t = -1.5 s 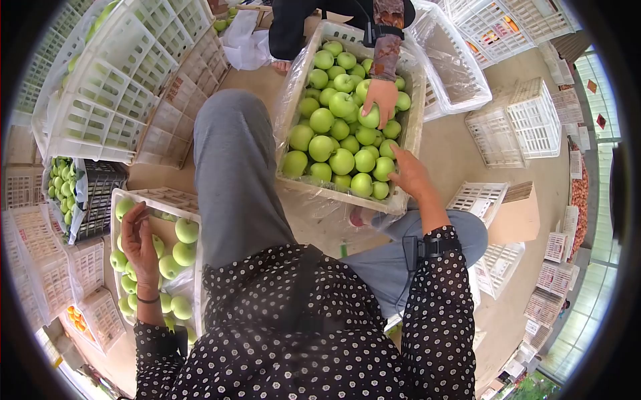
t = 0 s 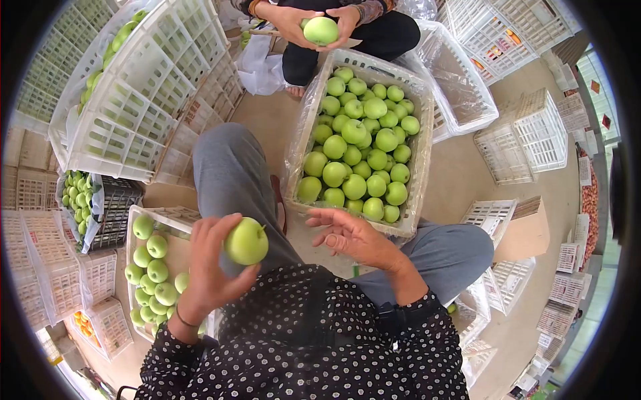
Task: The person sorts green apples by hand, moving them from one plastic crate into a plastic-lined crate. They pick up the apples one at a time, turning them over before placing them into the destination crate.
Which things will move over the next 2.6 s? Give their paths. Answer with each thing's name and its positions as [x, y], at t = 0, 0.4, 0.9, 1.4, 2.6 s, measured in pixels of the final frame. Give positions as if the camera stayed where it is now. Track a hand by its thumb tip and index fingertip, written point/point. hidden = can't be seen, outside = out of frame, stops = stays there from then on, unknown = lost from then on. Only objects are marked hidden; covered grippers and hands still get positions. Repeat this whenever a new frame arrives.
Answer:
green apple: [246, 241] [378, 162] [365, 163] [368, 161] [389, 167]
left hand: [249, 265]/[238, 217] [336, 192]/[345, 161] [342, 186]/[353, 162] [355, 190]/[366, 159] [360, 187]/[372, 158]
right hand: [323, 238]/[313, 213] [370, 166]/[377, 155] [363, 172]/[375, 153] [370, 173]/[376, 158] [388, 180]/[394, 156]

